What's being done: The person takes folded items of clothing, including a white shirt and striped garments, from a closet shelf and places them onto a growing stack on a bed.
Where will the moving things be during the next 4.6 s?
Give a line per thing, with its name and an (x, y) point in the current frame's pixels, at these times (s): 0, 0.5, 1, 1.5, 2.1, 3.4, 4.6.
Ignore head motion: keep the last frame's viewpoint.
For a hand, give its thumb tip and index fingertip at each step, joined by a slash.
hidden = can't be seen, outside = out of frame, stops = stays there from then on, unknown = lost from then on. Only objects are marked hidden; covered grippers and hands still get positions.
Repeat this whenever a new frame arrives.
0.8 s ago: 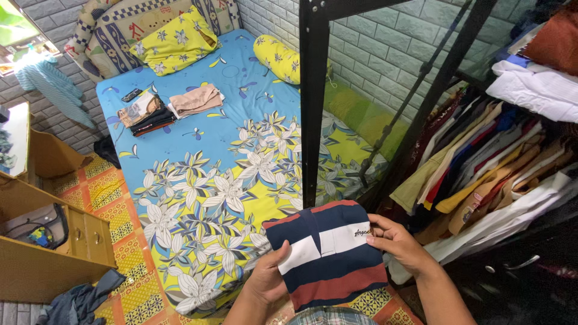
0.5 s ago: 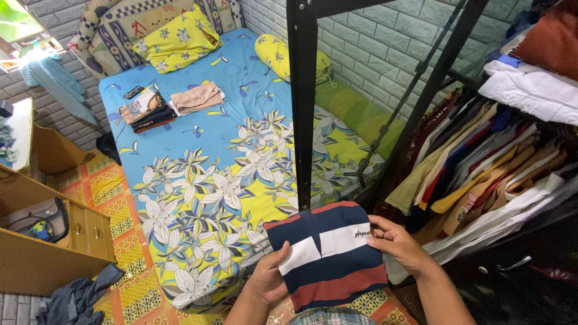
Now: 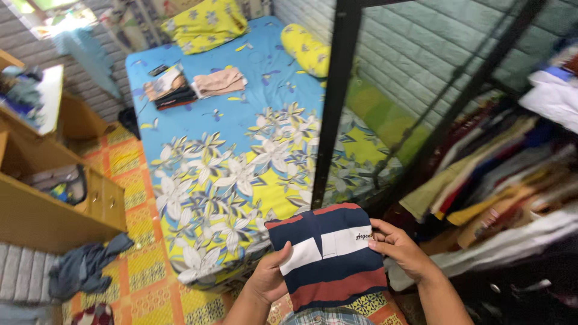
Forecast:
folded navy, red and white striped polo shirt: (328, 256) (259, 259) (167, 288) (101, 299) (111, 212) outside (105, 96)
left hand: (288, 242)/(314, 239) (208, 260)/(240, 249) (100, 318)/(141, 291) outside/(66, 313) (45, 218)/(80, 209) outside (76, 78)/(98, 84)
right hand: (370, 244)/(359, 223) (303, 233)/(294, 215) (209, 242)/(199, 227) (133, 243)/(124, 237) (169, 197)/(167, 189) (29, 170)/(32, 157) (134, 97)/(140, 93)

